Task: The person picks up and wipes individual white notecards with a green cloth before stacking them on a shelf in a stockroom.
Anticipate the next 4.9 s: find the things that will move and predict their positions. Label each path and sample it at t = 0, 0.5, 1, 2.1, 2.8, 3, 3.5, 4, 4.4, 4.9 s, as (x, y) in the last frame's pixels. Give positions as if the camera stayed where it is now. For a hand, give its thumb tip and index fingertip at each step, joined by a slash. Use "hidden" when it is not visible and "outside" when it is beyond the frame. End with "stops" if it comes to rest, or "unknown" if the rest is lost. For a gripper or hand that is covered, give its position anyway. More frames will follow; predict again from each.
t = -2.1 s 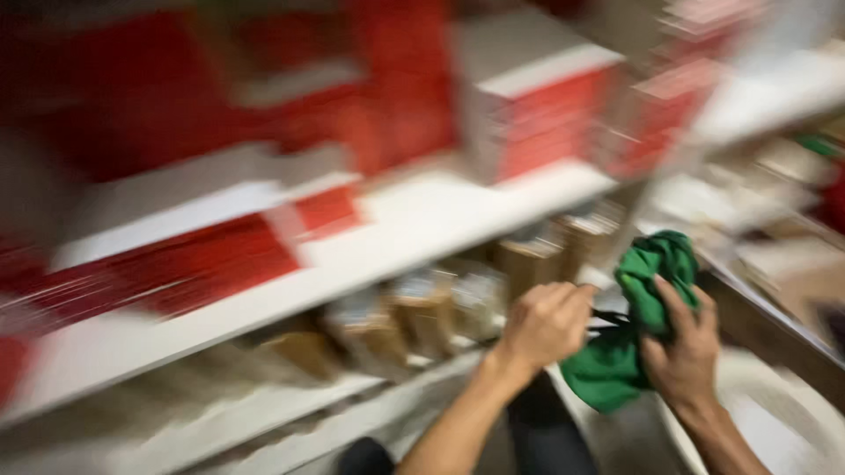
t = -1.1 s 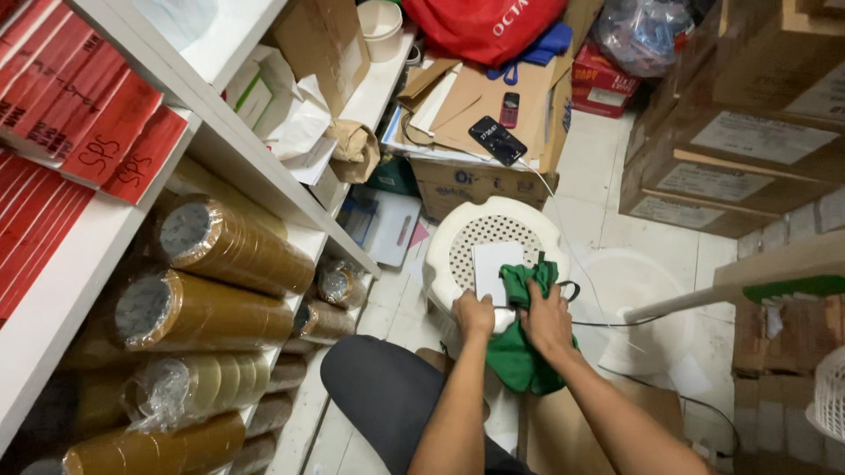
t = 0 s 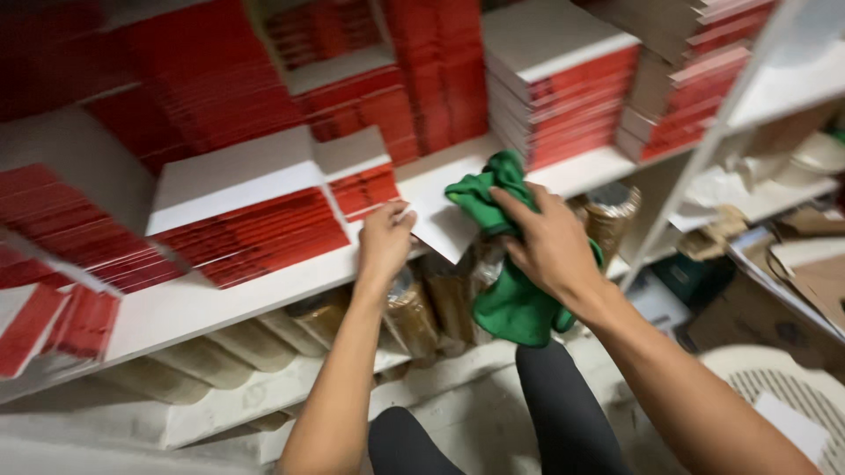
green cloth: (515, 257) (490, 241) (485, 252) (478, 263) (499, 215) (508, 202) (493, 238) (490, 255) (513, 276) (513, 270)
white notecard with light blue picture front: (442, 219) (425, 222) (458, 200) (463, 201) (450, 191) (457, 191) (450, 217) (463, 206) stops
left hand: (414, 213)/(412, 204) (449, 260)/(396, 193) (440, 264)/(397, 196) (444, 270)/(411, 226) (416, 225)/(423, 213) (419, 208)/(418, 209) (426, 223)/(430, 224) (424, 222)/(427, 224) (421, 222)/(422, 225) (428, 218)/(423, 210)
right hand: (506, 239)/(490, 190) (451, 223)/(445, 211) (445, 236)/(441, 226) (441, 239)/(431, 237) (508, 188)/(501, 141) (512, 177)/(506, 122) (471, 210)/(457, 205) (459, 226)/(453, 221) (463, 245)/(463, 231) (462, 240)/(469, 223)

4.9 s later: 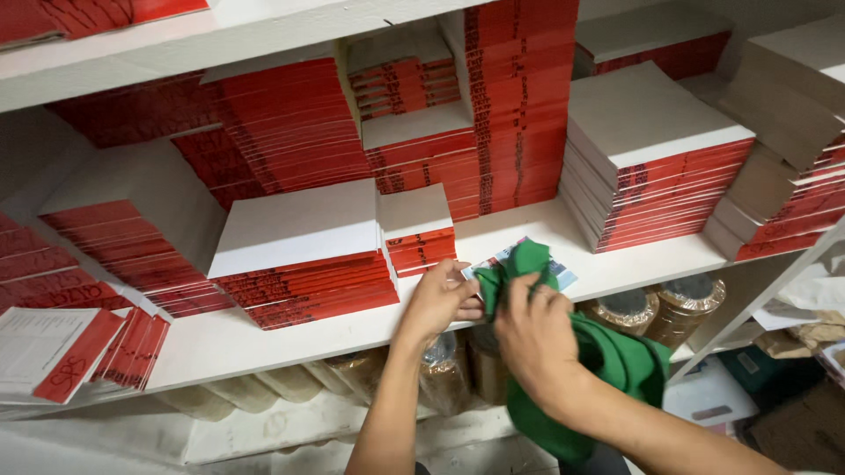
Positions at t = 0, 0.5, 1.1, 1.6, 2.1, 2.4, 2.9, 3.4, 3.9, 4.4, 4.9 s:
green cloth: (568, 354) (568, 352) (564, 303) (564, 299) (548, 290) (553, 285) (556, 274) (555, 273) (552, 285) (653, 416) outside
white notecard with light blue picture front: (523, 272) (523, 272) (499, 286) (280, 239) (86, 173) (101, 168) (88, 167) (87, 167) (86, 167) hidden hidden
left hand: (478, 281)/(472, 270) (476, 281)/(472, 267) (463, 290)/(456, 270) (222, 273)/(200, 237) (116, 199)/(117, 173) (130, 202)/(130, 174) (136, 184)/(116, 193) (125, 183)/(107, 187) (129, 190)/(80, 178) (619, 359)/(627, 349) outside
right hand: (514, 312)/(522, 292) (513, 311)/(515, 299) (549, 267)/(541, 236) (547, 264)/(532, 237) (544, 261)/(531, 230) (553, 264)/(539, 231) (556, 261)/(544, 228) (554, 256)/(543, 226) (536, 269)/(538, 228) (682, 426)/(683, 370) outside

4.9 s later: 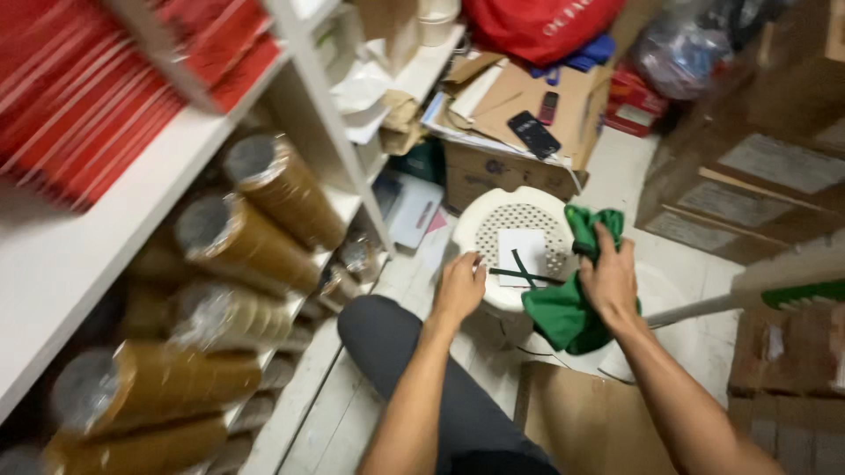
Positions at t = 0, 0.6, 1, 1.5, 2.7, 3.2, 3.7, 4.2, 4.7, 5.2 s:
green cloth: (576, 288) (546, 319) (524, 294) (328, 271) (113, 285) (105, 283) (109, 277) (90, 298) outside (90, 362)
white notecard with dark purple picture front: (522, 256) (522, 253) (512, 232) (216, 211) outside outside outside outside outside (33, 282)
left hand: (482, 266)/(481, 259) (516, 275)/(508, 270) (484, 247)/(486, 235) (143, 281)/(133, 249) (7, 433)/outside outside (11, 421)/outside (80, 412)/outside outside outside
right hand: (584, 261)/(596, 226) (544, 296)/(550, 269) (526, 271)/(536, 238) (335, 256)/(301, 192) (21, 266)/(16, 258) (10, 280)/(4, 275) (17, 269)/(18, 266) outside outside (15, 363)/outside

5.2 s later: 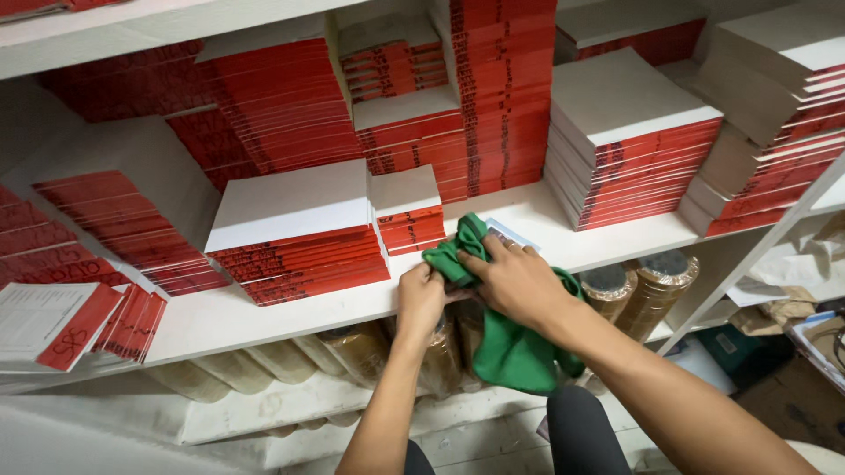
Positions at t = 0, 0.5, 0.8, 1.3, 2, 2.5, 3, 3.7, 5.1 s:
green cloth: (508, 314) (533, 284) (534, 286) (534, 288) (532, 273) (548, 282) stops
white notecard with dark purple picture front: (495, 247) (476, 265) (474, 267) (474, 270) (473, 259) (187, 206) (72, 155) (90, 145) hidden
left hand: (444, 264)/(451, 261) (439, 256)/(446, 260) (441, 259)/(447, 261) (442, 264)/(446, 264) (459, 270)/(450, 264) (164, 253)/(145, 243) (89, 180)/(87, 195) (103, 157)/(82, 165) (351, 65)/(352, 68)
right hand: (486, 286)/(463, 259) (505, 251)/(498, 244) (505, 254)/(494, 251) (502, 251)/(495, 250) (518, 233)/(511, 216) (529, 243)/(525, 209) (532, 244)/(528, 207) (526, 249)/(520, 211) (527, 236)/(532, 207)

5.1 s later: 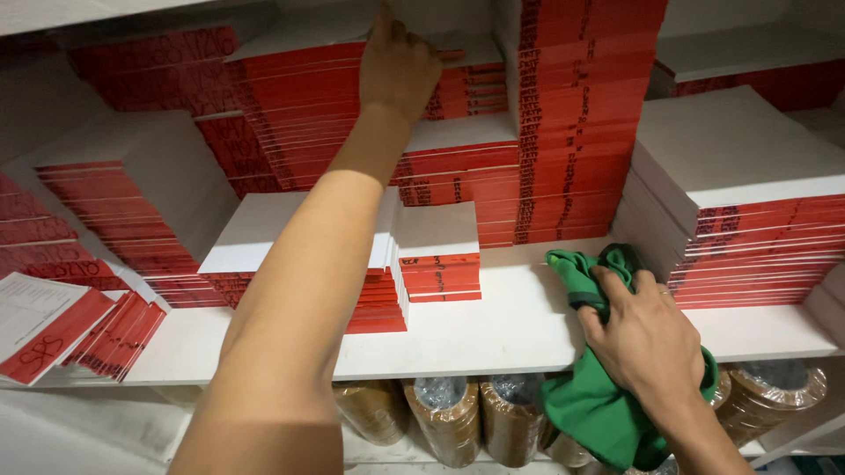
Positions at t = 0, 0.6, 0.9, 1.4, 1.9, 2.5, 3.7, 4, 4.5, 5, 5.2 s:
green cloth: (610, 363) (610, 365) (613, 369) (629, 399) outside outside outside outside outside outside outside
white notecard with green picture front and red edge: hidden hidden (527, 128) (605, 199) (596, 299) (590, 338) stops
left hand: (403, 84)/(403, 87) (446, 79)/(447, 84) (509, 107)/(503, 108) (602, 236)/(606, 218) (599, 350)/(598, 327) outside outside outside outside outside outside
right hand: (590, 306)/(600, 269) (591, 310)/(609, 284) (591, 313)/(609, 280) (607, 355)/(619, 302) (691, 429)/(708, 367) outside outside outside outside outside outside

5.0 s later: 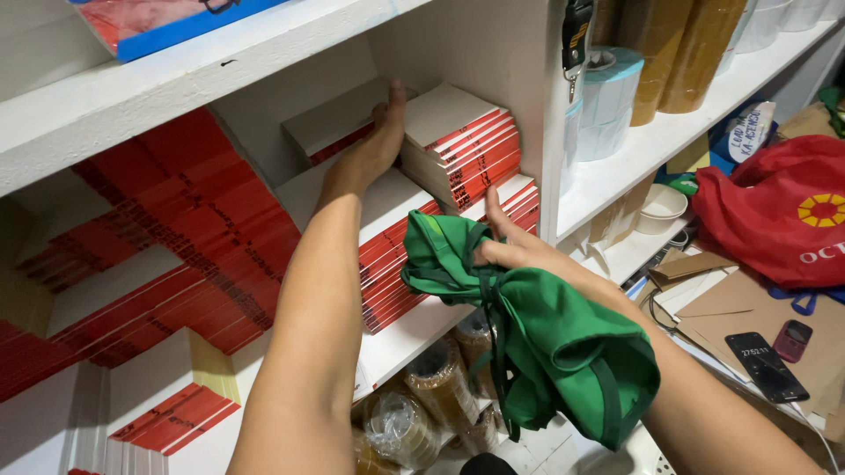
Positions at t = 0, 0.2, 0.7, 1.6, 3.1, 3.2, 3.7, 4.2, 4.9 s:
green cloth: (541, 323) (540, 323) (530, 346) (548, 333) (526, 332) (528, 355) (439, 455) (450, 429) (385, 409)
white notecard with green picture front and red edge: (359, 379) (359, 379) (359, 379) (359, 379) (359, 379) (359, 379) (359, 379) (324, 363) (308, 172)
stack of red-edged notepads: (458, 145) (459, 145) (465, 151) (472, 150) (477, 162) stops
left hand: (396, 83)/(379, 108) (401, 87)/(383, 111) (406, 85)/(390, 108) (448, 106)/(416, 108) (339, 206)/(333, 188) (308, 283)/(304, 271) (343, 441)/(288, 407) (298, 432)/(291, 410) (231, 235)/(228, 224)
right hand: (477, 257)/(493, 184) (476, 252)/(485, 190) (477, 302)/(459, 274) (489, 259)/(503, 180) (472, 262)/(502, 162) (478, 289)/(497, 183) (394, 398)/(383, 310) (402, 376)/(402, 303) (340, 383)/(324, 325)

